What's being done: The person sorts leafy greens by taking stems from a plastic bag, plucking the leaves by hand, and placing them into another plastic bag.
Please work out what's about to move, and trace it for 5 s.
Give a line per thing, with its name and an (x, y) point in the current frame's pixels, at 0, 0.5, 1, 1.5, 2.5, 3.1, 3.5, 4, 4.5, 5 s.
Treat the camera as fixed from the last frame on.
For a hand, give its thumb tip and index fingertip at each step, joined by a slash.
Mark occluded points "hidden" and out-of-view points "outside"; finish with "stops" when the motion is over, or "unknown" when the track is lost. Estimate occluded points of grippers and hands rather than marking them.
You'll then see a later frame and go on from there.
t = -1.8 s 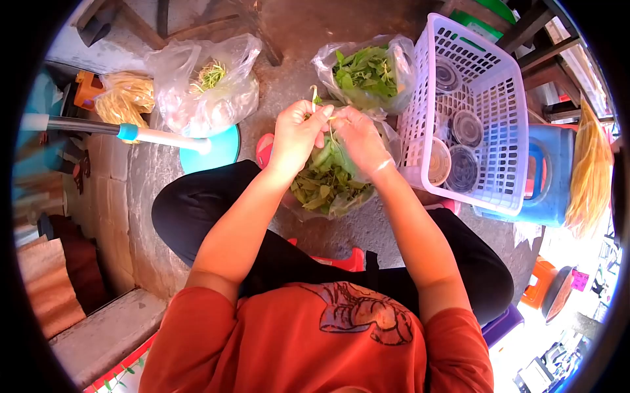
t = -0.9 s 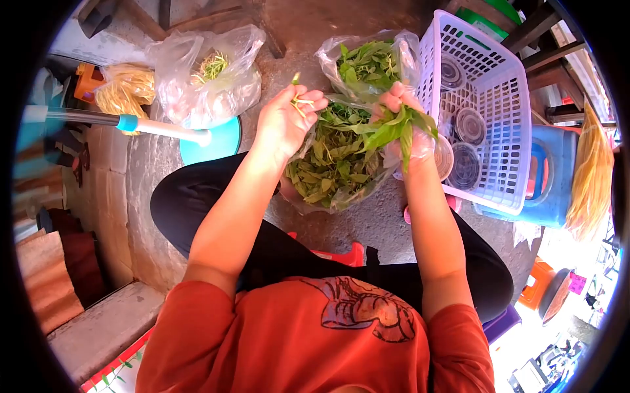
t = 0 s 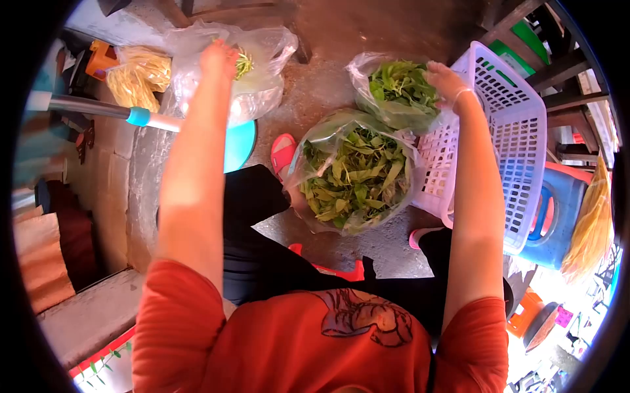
leafy green sprig: hidden hidden (368, 171) (363, 138) (410, 88) hidden hidden hidden hidden hidden
handful of leafy greens: hidden hidden hidden hidden hidden (361, 161) (348, 151) (358, 167) hidden hidden
left hand: (218, 42)/(222, 42) (368, 146)/(374, 145) (359, 168)/(358, 165) (362, 152)/(361, 152) (232, 35)/(226, 33) (337, 155)/(338, 148) (346, 138)/(361, 123) (341, 154)/(347, 135) (339, 179)/(332, 178) (345, 185)/(336, 181)
right hand: (425, 73)/(428, 66) (425, 70)/(427, 62) (387, 150)/(377, 141) (388, 148)/(381, 142) (421, 87)/(424, 72) (385, 172)/(386, 152) (383, 155)/(378, 131) (389, 168)/(387, 159) (361, 167)/(357, 160) (391, 157)/(391, 151)

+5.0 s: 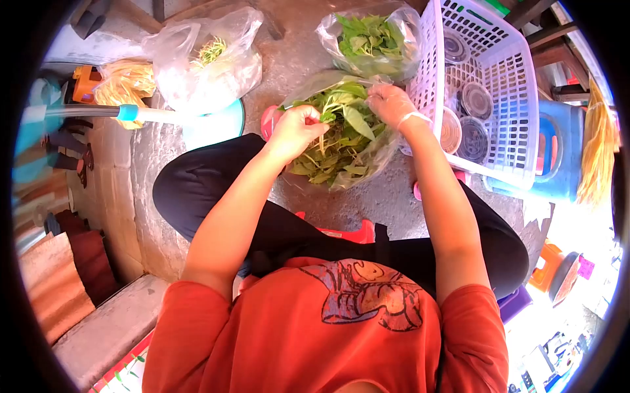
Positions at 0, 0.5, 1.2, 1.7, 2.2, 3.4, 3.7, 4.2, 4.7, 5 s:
bunch of green leafy shoots: (345, 110) (329, 118) (359, 101) (342, 100) (341, 129) (342, 99) (351, 113) (335, 129) (334, 129) (335, 117)
pale green stem pieces: hidden hidden hidden hidden (318, 99) (328, 101) (330, 102) (302, 100) (296, 97) (295, 90)
left hand: (326, 130)/(317, 128) (321, 125)/(317, 113) (315, 112)/(319, 110) (318, 104)/(321, 108) (316, 96)/(320, 100) (346, 104)/(347, 109) (336, 105)/(338, 110) (315, 104)/(319, 110) (312, 99)/(316, 105) (310, 91)/(314, 97)
right hand: (370, 98)/(370, 94) (341, 115)/(336, 107) (383, 73)/(376, 75) (345, 92)/(350, 93) (332, 94)/(328, 106) (349, 116)/(352, 116) (359, 94)/(359, 96) (329, 105)/(326, 101) (325, 97)/(323, 98) (333, 80)/(333, 81)

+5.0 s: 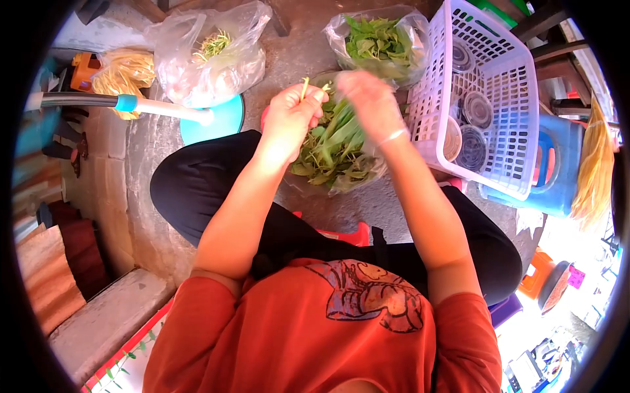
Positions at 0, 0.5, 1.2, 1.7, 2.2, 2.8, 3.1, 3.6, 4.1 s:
bunch of green leafy shoots: (343, 120) (371, 35) (381, 40) hidden hidden hidden hidden hidden hidden
bunch of green leafy shoots: hidden hidden hidden hidden (346, 109) (337, 111) (346, 112) (352, 118) (400, 97)
left hand: (321, 93)/(324, 99) (293, 83)/(301, 87) (187, 26)/(191, 29) (337, 125)/(337, 119) (314, 115)/(311, 117) (323, 116)/(320, 119) (324, 103)/(320, 108) (302, 95)/(300, 98) (321, 83)/(319, 85)
right hand: (345, 83)/(344, 84) (384, 35)/(390, 29) (395, 30)/(403, 17) (363, 77)/(368, 76) (373, 115)/(374, 109) (349, 92)/(349, 92) (346, 88)/(336, 88) (343, 81)/(348, 80) (397, 63)/(391, 67)

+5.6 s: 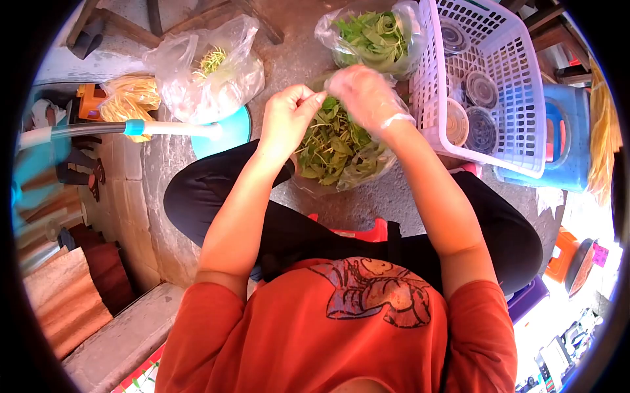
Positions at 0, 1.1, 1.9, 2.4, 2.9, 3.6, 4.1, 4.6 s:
bunch of green leafy shoots: (352, 110) (350, 124) (348, 128) (355, 135) (386, 98) (353, 115) (367, 103) (339, 139)
pale green stem pieces: hidden hidden (318, 102) (318, 108) (322, 111) (318, 103) (312, 95) (299, 83)
left hand: (320, 97)/(313, 108) (321, 113)/(318, 117) (318, 110)/(321, 109) (324, 100)/(323, 111) (325, 106)/(319, 109) (323, 97)/(324, 100) (315, 91)/(315, 99) (300, 80)/(301, 91)
right hand: (336, 85)/(341, 84) (338, 115)/(333, 113) (346, 123)/(347, 117) (334, 111)/(331, 105) (370, 65)/(361, 53) (341, 91)/(338, 89) (368, 62)/(362, 66) (317, 114)/(319, 111)

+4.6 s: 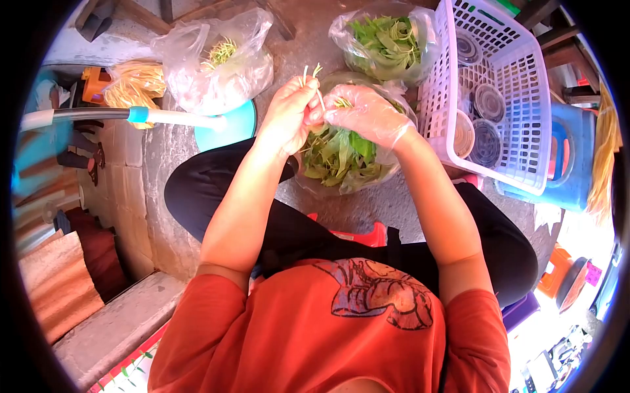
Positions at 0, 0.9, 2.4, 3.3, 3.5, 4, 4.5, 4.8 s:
bunch of green leafy shoots: (348, 142) (378, 30) (388, 40) hidden hidden hidden hidden hidden
pale green stem pieces: (313, 84) (217, 50) hidden hidden hidden hidden hidden hidden
bunch of green leafy shoots: hidden hidden (346, 119) (359, 124) (360, 125) (368, 105) (434, 120) (422, 101)
left hand: (314, 81)/(314, 92) (209, 32)/(213, 36) (325, 114)/(325, 98) (345, 119)/(347, 122) (337, 114)/(340, 119) (343, 97)/(345, 107) (291, 53)/(297, 65) (202, 35)/(200, 37)
right hand: (329, 116)/(331, 114) (389, 13)/(383, 16) (365, 116)/(370, 114) (355, 106)/(345, 98) (355, 108)/(356, 103) (368, 85)/(365, 84) (412, 81)/(417, 83) (415, 51)/(410, 53)

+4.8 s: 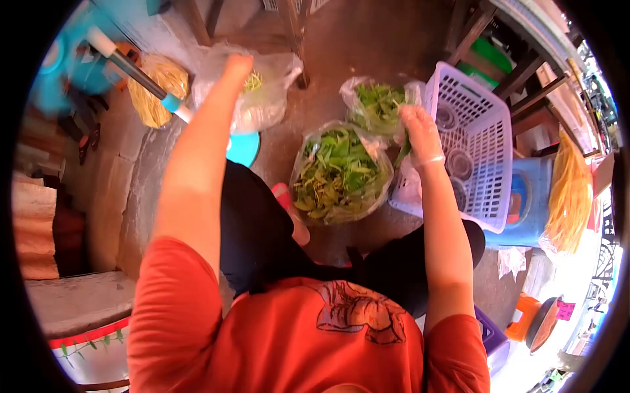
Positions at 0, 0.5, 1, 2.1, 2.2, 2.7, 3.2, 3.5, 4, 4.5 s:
bunch of green leafy shoots: (405, 145) (397, 135) (396, 139) (352, 150) (356, 152) (387, 128) (392, 127) (402, 121) (406, 127) (406, 134)
left hand: (248, 59)/(245, 60) (334, 171)/(332, 168) (334, 153)/(333, 155) (333, 120)/(336, 128) (333, 124)/(336, 130) (261, 66)/(258, 69) (334, 163)/(337, 153) (341, 156)/(342, 148) (326, 156)/(327, 145) (341, 163)/(339, 167)
right hand: (405, 110)/(401, 112) (392, 105)/(389, 109) (389, 108)/(384, 110) (351, 124)/(346, 129) (352, 128)/(351, 132) (391, 105)/(387, 108) (396, 101)/(392, 103) (407, 97)/(403, 97) (410, 100)/(407, 102) (401, 110)/(397, 109)

